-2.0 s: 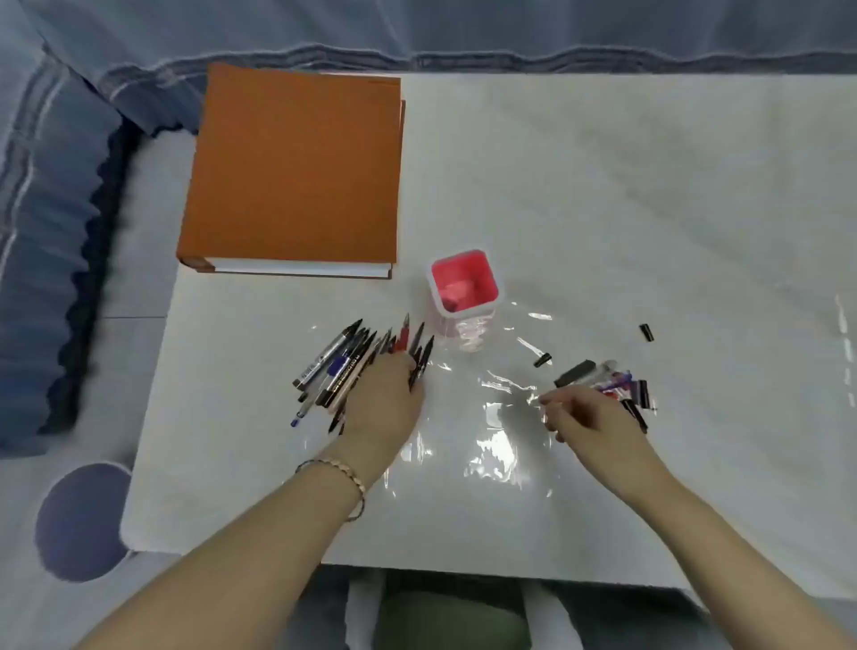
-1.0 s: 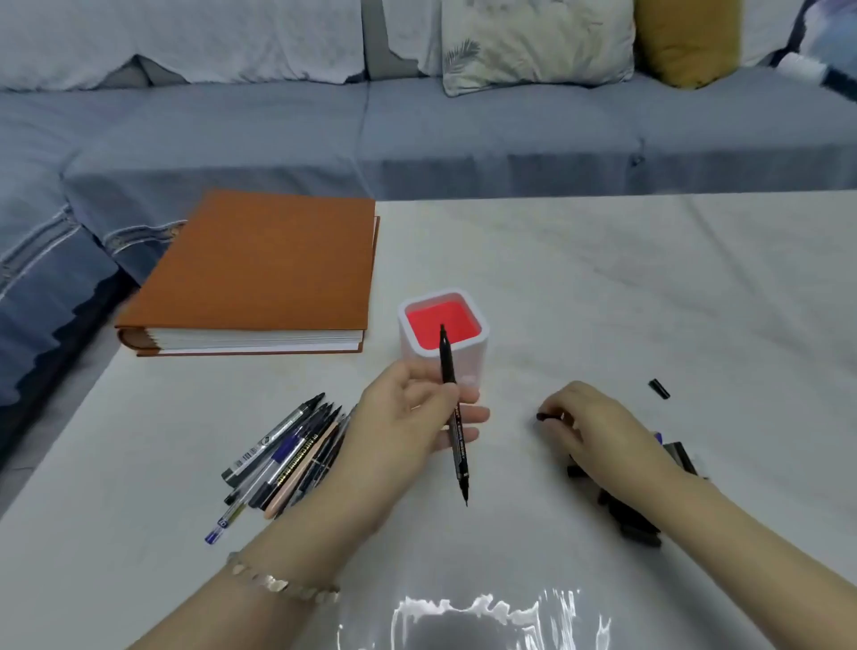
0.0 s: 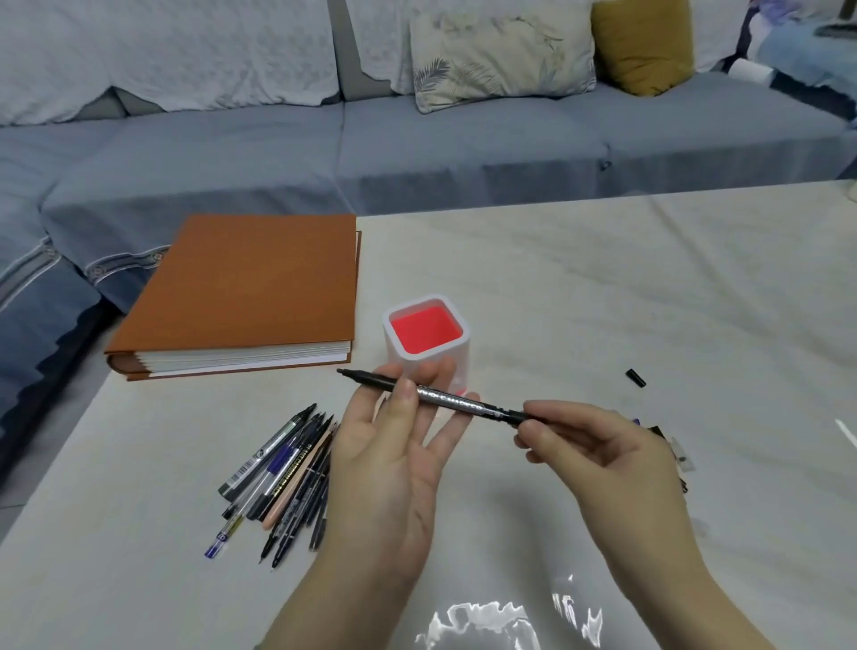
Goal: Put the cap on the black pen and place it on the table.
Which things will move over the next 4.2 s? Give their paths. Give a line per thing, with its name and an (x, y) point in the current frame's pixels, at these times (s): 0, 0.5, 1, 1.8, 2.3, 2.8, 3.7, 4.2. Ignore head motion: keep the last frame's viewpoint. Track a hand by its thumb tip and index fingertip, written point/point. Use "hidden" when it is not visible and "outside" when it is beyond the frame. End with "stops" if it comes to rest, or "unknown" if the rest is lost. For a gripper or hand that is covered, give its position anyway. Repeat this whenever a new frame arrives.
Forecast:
black twin-tip marker pen: (431, 397) (456, 424) (428, 428) (461, 468) (458, 449) (451, 442) (461, 439) (475, 455)
small black cap: (517, 420) (542, 450) (560, 497) (540, 484) stops
small black cap: (636, 378) (636, 378) (636, 378) (637, 378) (606, 400) (561, 461) (572, 460) (561, 471)
left hand: (410, 375)/(414, 363) (444, 410)/(447, 396) (413, 402)/(420, 404) (444, 435)/(454, 445) (437, 420)/(449, 424) (432, 416)/(442, 416) (440, 415)/(449, 413) (475, 443)/(476, 432)
right hand: (515, 426)/(519, 412) (526, 452)/(516, 449) (544, 501)/(540, 501) (659, 388)/(642, 369) (599, 409)/(586, 402) (542, 473)/(553, 458) (551, 471)/(558, 463) (553, 473)/(536, 461)

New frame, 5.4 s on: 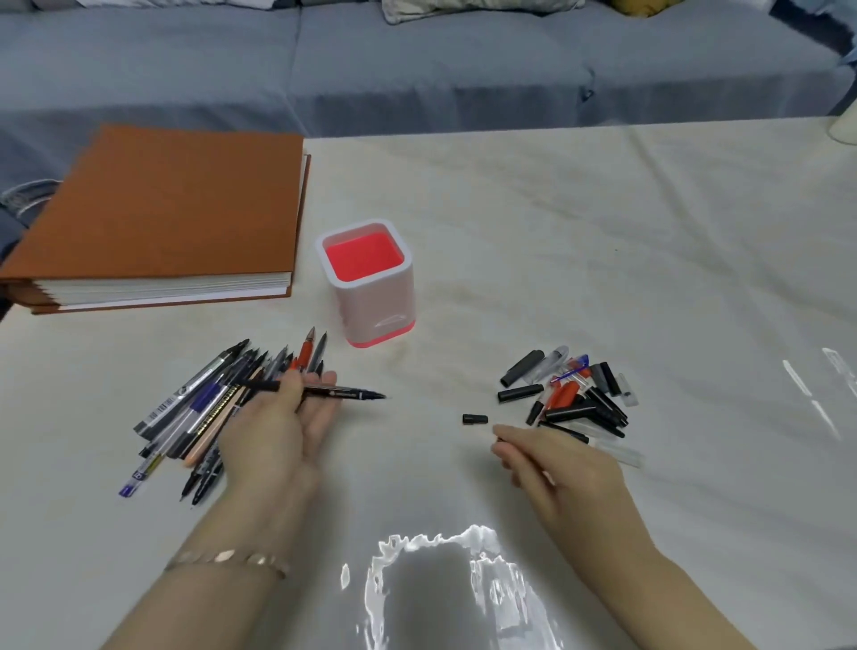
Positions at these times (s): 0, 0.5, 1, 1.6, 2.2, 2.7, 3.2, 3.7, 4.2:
black twin-tip marker pen: (312, 390) (353, 404) (369, 403) (361, 390) (384, 385) (392, 391) (360, 404) (358, 401) (372, 417)
small black cap: hidden hidden (529, 410) (473, 398) (465, 409) (465, 415) (365, 480) hidden hidden
black cap with clip: (520, 393) (520, 393) (520, 393) (520, 393) (520, 393) (520, 393) (514, 393) (509, 393) (489, 363)
left hand: (309, 367)/(319, 377) (342, 374)/(347, 375) (353, 373)/(363, 378) (338, 363)/(354, 364) (376, 364)/(381, 363) (390, 375)/(391, 372) (366, 358)/(385, 356) (371, 403)/(384, 381) (398, 419)/(400, 396)
right hand: (491, 436)/(483, 435) (559, 448)/(537, 430) (544, 411)/(524, 406) (468, 406)/(474, 393) (460, 416)/(449, 410) (469, 413)/(457, 436) (505, 406)/(485, 391) (530, 415)/(526, 405) (486, 362)/(463, 360)

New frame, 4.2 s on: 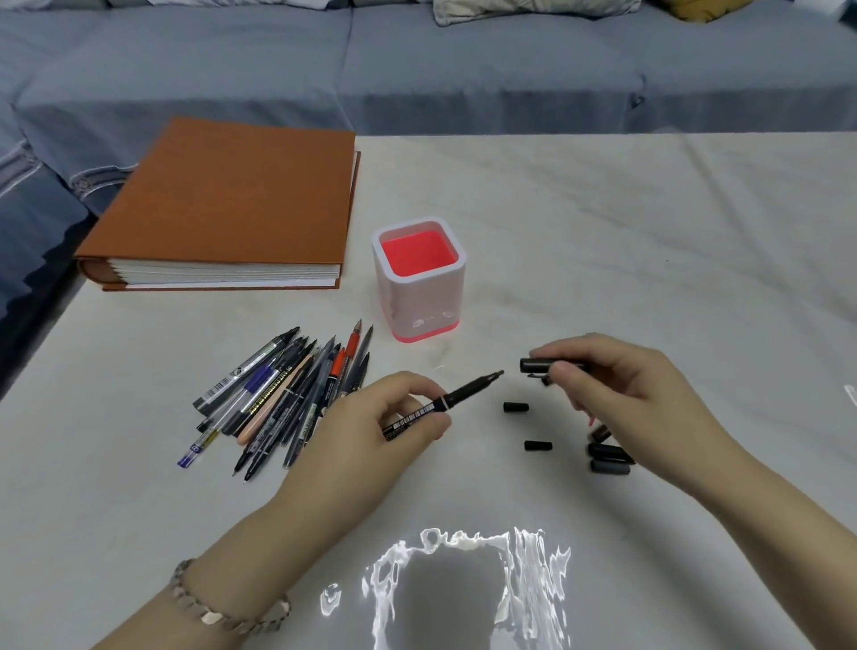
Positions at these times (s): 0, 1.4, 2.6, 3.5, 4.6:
black twin-tip marker pen: (428, 410) (429, 407) (493, 420) (473, 404) (463, 330)
black twin-tip marker pen: (351, 419) (351, 419) (351, 419) hidden (388, 372)
black cap with clip: (546, 366) (585, 417) hidden hidden (561, 401)
black cap with clip: hidden hidden (563, 399) (520, 394) (500, 317)
left hand: (453, 414)/(458, 392) (456, 401)/(461, 411) (499, 427)/(511, 425) (416, 404)/(422, 386) (397, 354)/(393, 366)
right hand: (544, 365)/(523, 360) (578, 420)/(562, 405) (574, 389)/(553, 386) (514, 386)/(495, 386) (517, 430)/(512, 432)

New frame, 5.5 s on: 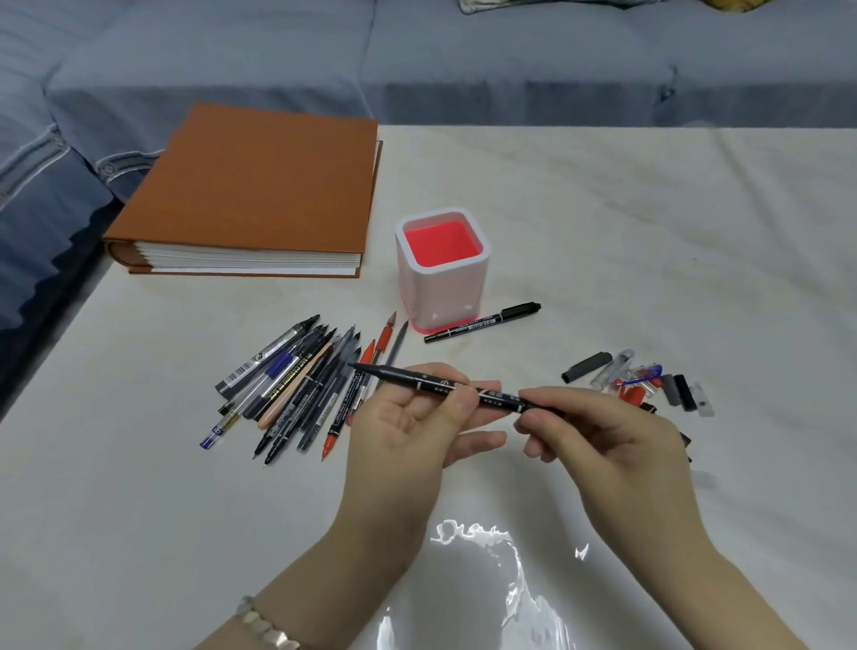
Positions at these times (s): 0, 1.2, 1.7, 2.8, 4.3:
black twin-tip marker pen: (442, 386) (463, 412) (473, 425) (455, 442) (473, 429)
black cap with clip: hidden (587, 383) (579, 393) (564, 437) (564, 437)
black cap with clip: hidden hidden hidden (650, 420) (599, 381)
left hand: (469, 386)/(474, 379) (472, 420)/(494, 412) (484, 434)/(515, 424) (470, 439)/(482, 451) (486, 433)/(501, 435)
right hand: (513, 410)/(513, 404) (575, 388)/(576, 391) (574, 391)/(566, 386) (609, 409)/(597, 394) (609, 369)/(597, 352)

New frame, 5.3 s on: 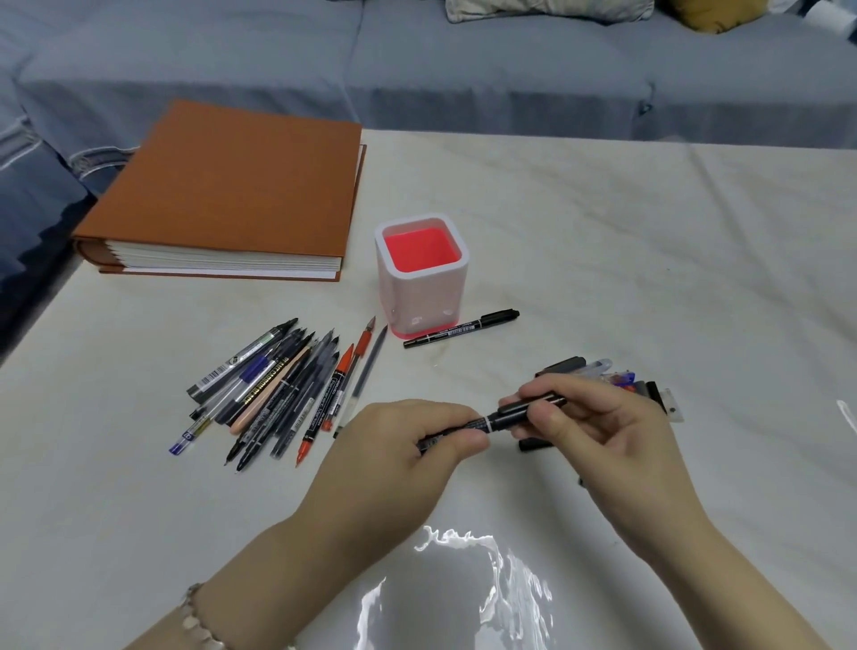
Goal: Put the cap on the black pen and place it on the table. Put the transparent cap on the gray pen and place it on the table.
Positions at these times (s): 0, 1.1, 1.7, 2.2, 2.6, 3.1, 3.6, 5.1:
black twin-tip marker pen: (469, 429) (471, 357) stops
gray pen: (362, 379) (369, 367) (433, 368) (452, 403) (467, 412) (507, 416) (504, 418) (473, 414)
black cap with clip: (525, 410) (513, 348) stops
transparent cap: (672, 405) (672, 405) hidden hidden hidden (672, 410) (620, 400) (654, 431)
clear cap with red clip: hidden hidden (575, 394) (564, 399) (556, 432) stops
left hand: (490, 431)/(481, 439) (366, 375)/(357, 370) (432, 364)/(439, 367) (443, 403)/(458, 407) (461, 412)/(478, 417) (497, 415)/(516, 425) (496, 424)/(514, 429) (485, 410)/(493, 415)
right hand: (518, 401)/(516, 396) (535, 403)/(520, 396) (622, 408)/(609, 401) (557, 384)/(560, 374) (575, 420)/(572, 429) (669, 407)/(669, 412) (605, 385)/(590, 392) (630, 431)/(606, 426)

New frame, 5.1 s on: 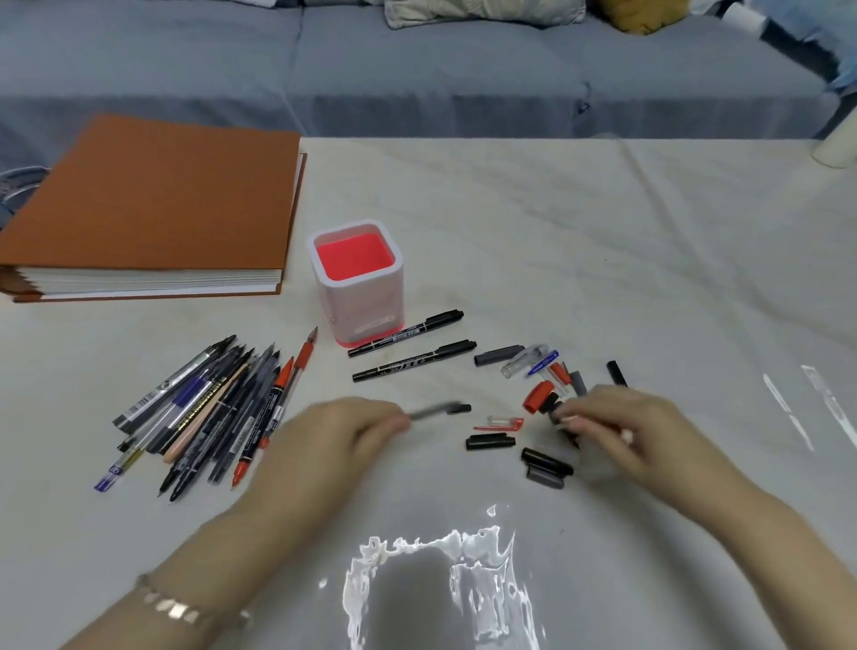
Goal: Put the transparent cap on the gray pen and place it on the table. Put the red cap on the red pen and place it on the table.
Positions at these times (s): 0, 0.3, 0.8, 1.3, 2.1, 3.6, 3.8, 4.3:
gray pen: (404, 418) (419, 435) (406, 424) (414, 416) (426, 422) (423, 368) stops
red-grip pen: (291, 383) (291, 383) (291, 383) (291, 383) (291, 383) (333, 381) (374, 399) (396, 413)
transparent cap: hidden hidden (552, 382) (511, 385) (487, 405) (476, 349) stops
clear cap with red clip: (499, 423) (499, 423) (499, 423) (499, 423) (499, 423) (499, 423) (500, 424) (508, 375)
left hand: (418, 413)/(426, 417) (428, 433)/(441, 450) (415, 425)/(424, 433) (422, 421)/(433, 424) (415, 429)/(425, 421) (336, 382)/(344, 384) (389, 380)/(398, 370) (411, 415)/(423, 416)
right hand: (559, 421)/(541, 417) (585, 393)/(571, 395) (554, 370)/(562, 382) (522, 378)/(493, 383) (468, 416)/(460, 412) (568, 413)/(553, 407) (519, 411)/(511, 405) (514, 374)/(506, 377)

